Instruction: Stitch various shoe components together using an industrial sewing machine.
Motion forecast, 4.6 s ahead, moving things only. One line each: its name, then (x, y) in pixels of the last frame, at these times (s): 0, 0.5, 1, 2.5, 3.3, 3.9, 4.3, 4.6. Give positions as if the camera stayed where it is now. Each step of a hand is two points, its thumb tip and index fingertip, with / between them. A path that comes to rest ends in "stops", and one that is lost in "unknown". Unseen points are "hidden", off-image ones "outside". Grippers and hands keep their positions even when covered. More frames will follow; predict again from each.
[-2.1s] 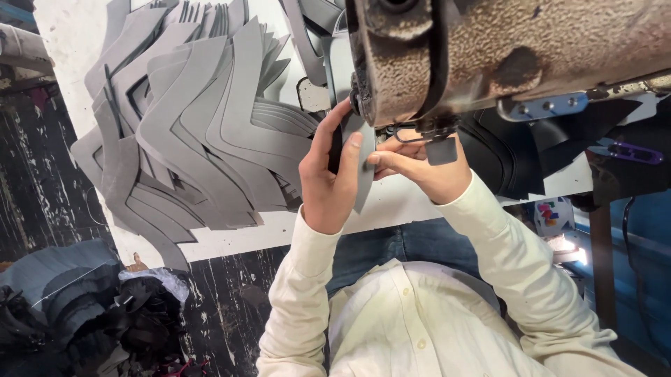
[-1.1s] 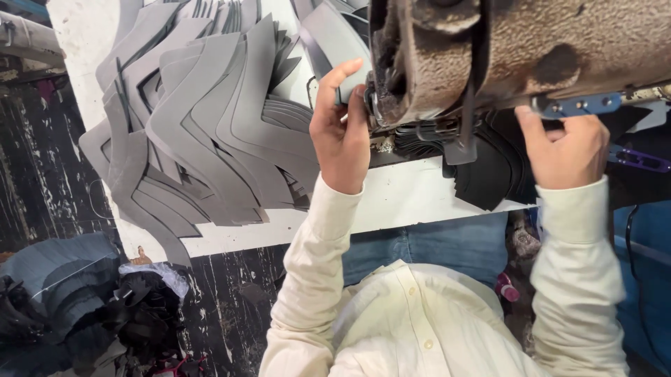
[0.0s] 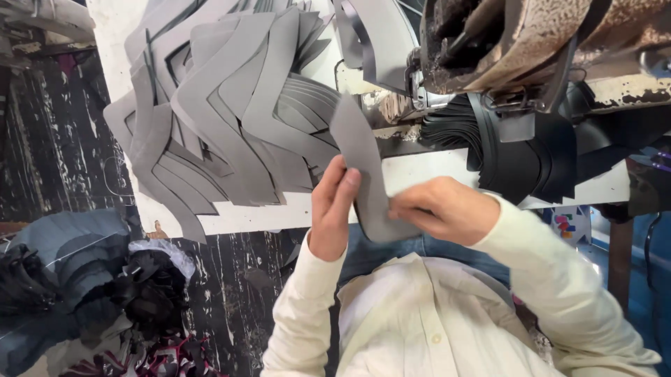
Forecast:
gray V-shaped shoe piece: (372, 199) (400, 190) (397, 181) (402, 119) (400, 111) (387, 73) (377, 31) (380, 32)
black curved shoe piece: (362, 222) (425, 199) (375, 133) (429, 153) (374, 145) (367, 126) (360, 85) (355, 54)
left hand: (355, 175)/(370, 157) (391, 145)/(400, 111) (395, 128)/(400, 108) (407, 136)/(393, 107) (393, 130)/(387, 90) (389, 128)/(387, 97) (385, 83)/(388, 61) (355, 86)/(343, 74)
right hand: (403, 211)/(393, 207) (412, 226)/(403, 221) (390, 219)/(384, 217) (458, 127)/(453, 112) (420, 146)/(421, 141) (410, 133)/(408, 129) (432, 123)/(426, 119) (542, 127)/(570, 113)

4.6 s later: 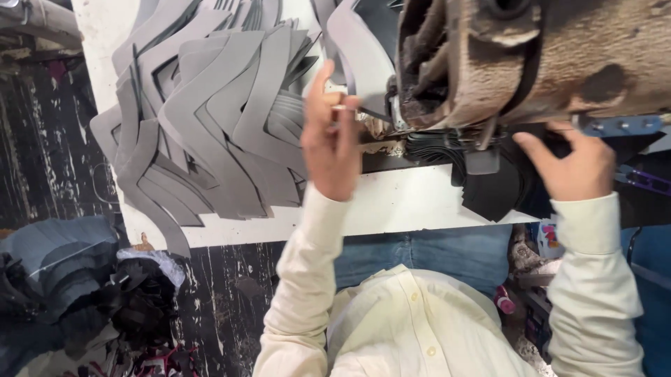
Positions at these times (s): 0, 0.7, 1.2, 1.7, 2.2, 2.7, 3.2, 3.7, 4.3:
gray V-shaped shoe piece: (250, 131) (310, 196) (360, 225) (382, 201) (369, 197) (375, 197) (371, 190) (380, 185) (378, 190)
black curved shoe piece: hidden (434, 158) (350, 243) (359, 166) (352, 135) (416, 182) (409, 185) (415, 190) (360, 152)
left hand: (346, 99)/(334, 87) (291, 189)/(295, 183) (334, 174)/(354, 158) (381, 161)/(381, 129) (378, 129)/(375, 110) (386, 133)/(378, 87) (381, 152)/(371, 102) (388, 159)/(379, 109) (387, 140)/(378, 94)
right hand: (528, 141)/(555, 129) (432, 187)/(428, 183) (391, 239)/(385, 236) (378, 241)/(372, 235) (378, 227)/(374, 224) (458, 186)/(464, 168) outside/(660, 181) unknown

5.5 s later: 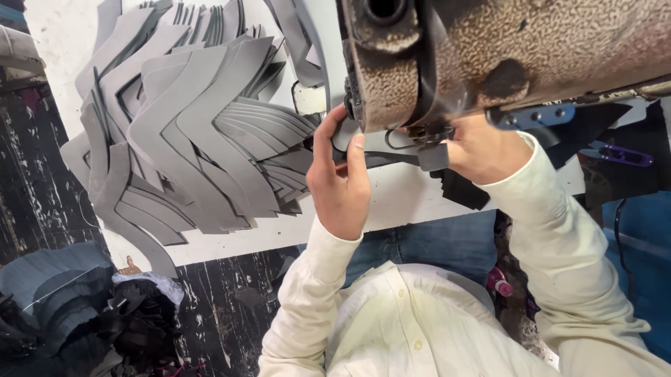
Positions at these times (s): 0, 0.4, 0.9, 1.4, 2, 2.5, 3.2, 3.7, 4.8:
gray V-shaped shoe piece: (346, 131) (369, 142) (353, 124) (335, 81) (308, 60) stops
gray V-shaped shoe piece: (193, 123) (193, 123) (193, 123) (193, 123) (193, 123) (215, 151) (347, 224) (356, 197) (355, 188)
black curved shoe piece: (388, 158) (364, 155) (335, 151) (328, 125) hidden hidden hidden hidden hidden
black curved shoe piece: hidden hidden hidden hidden hidden (490, 126) (340, 246) (333, 158) (328, 136)
left hand: (359, 139)/(341, 107) (346, 116)/(340, 84) (352, 138)/(343, 98) (349, 129)/(346, 99) (298, 97)/(271, 63) (222, 165)/(214, 157) (320, 173)/(342, 151) (361, 152)/(354, 127) (357, 132)/(340, 107)
right hand: (415, 150)/(399, 130) (382, 166)/(382, 155) (378, 152)/(379, 142) (375, 135)/(373, 132) (506, 117)/(521, 108) (509, 131)/(511, 130) (383, 243)/(375, 241) (361, 232)/(358, 229) (376, 201)/(372, 199)

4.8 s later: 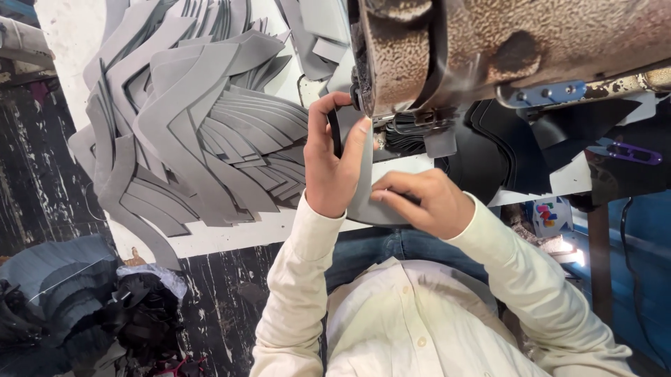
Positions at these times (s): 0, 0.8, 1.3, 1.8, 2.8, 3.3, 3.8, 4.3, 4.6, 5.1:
gray V-shaped shoe piece: (362, 183) (359, 131) (367, 144) (354, 128) (332, 60) (329, 80) stops
black curved shoe piece: (335, 131) (388, 156) (339, 113) (332, 154) hidden hidden (319, 95) stops
bundle of gray shoe pieces: (118, 178) (118, 178) (118, 178) (118, 178) (118, 178) (118, 178) (118, 178) (118, 178) (129, 195) (142, 195)
left hand: (365, 127)/(349, 102) (368, 144)/(354, 114) (350, 113)/(345, 86) (352, 151)/(344, 111) (348, 97)/(348, 85) (337, 34)/(353, 29) (290, 64)/(286, 33) (143, 180)/(60, 135) (121, 167)/(83, 142) (125, 171)/(87, 161)
right hand: (382, 198)/(377, 195) (412, 132)/(411, 117) (384, 160)/(386, 149) (375, 152)/(374, 149) (379, 129)/(376, 130) (469, 153)/(521, 93) (454, 156)/(483, 113) (461, 153)/(472, 110) (455, 154)/(471, 110) (454, 153)/(470, 109)

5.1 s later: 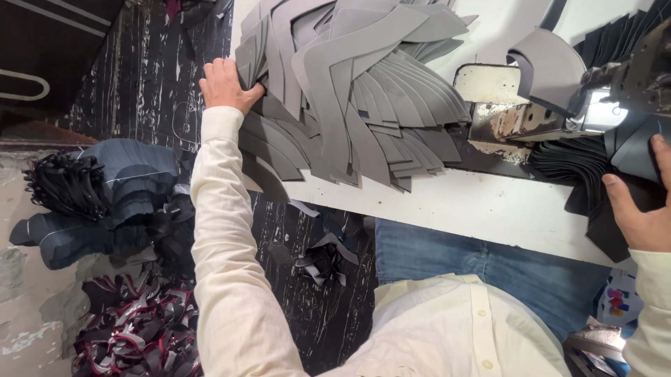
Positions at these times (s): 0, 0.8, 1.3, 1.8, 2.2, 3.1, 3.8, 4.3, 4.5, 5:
gray V-shaped shoe piece: hidden hidden hidden hidden hidden hidden (378, 122) (447, 180) (433, 185) (471, 216)
black curved shoe piece: hidden hidden hidden hidden hidden hidden (591, 162) (506, 171) (478, 175) (455, 241)
bundle of gray shoe pieces: (260, 115) (194, 142) (376, 125) (376, 125) (376, 125) (376, 125) hidden hidden hidden hidden
bundle of gray shoe pieces: outside outside outside (260, 34) (250, 40) (262, 76) (400, 107) stops
left hand: (258, 88)/(234, 66) (199, 140)/(179, 111) (313, 14)/outside (254, 33)/(226, 4) (249, 38)/(223, 23) (266, 62)/outside (381, 137)/(380, 129) (427, 195)/(431, 187) (422, 199)/(427, 189) (468, 157)/(497, 152)
right hand: (604, 179)/(652, 140) (606, 183)/(648, 157) (601, 179)/(636, 166) (617, 164)/(641, 149) (612, 159)/(644, 145) (656, 159)/outside (584, 183)/(580, 180) (502, 191)/(498, 183) (462, 205)/(453, 202) (487, 253)/(475, 241)

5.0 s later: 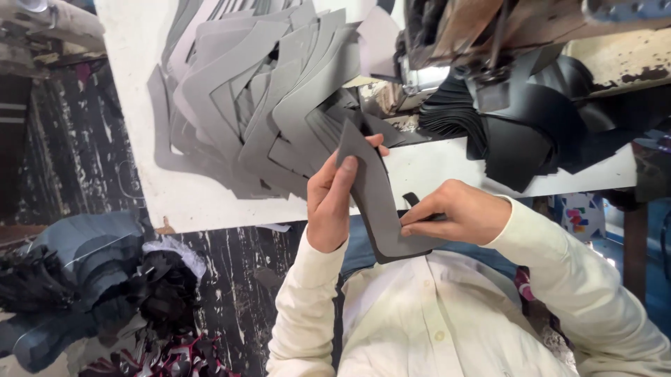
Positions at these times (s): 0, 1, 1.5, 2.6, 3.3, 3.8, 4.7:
gray V-shaped shoe piece: (380, 209) (394, 165) (397, 163) (405, 99) (409, 115) (393, 89) (384, 38)
black curved shoe piece: (372, 239) (371, 107) (375, 106) (437, 127) (386, 97) (376, 109) hidden
left hand: (348, 159)/(377, 142) (396, 94)/(394, 83) (412, 104)/(400, 75) (410, 100)/(398, 72) (401, 89)/(398, 58) (393, 112)/(392, 74) (348, 105)/(316, 76)
right hand: (410, 237)/(399, 228) (400, 197)/(397, 195) (410, 185)/(406, 181) (466, 113)/(457, 100) (425, 124)/(429, 122) (417, 116)/(417, 119) (555, 67)/(570, 44)

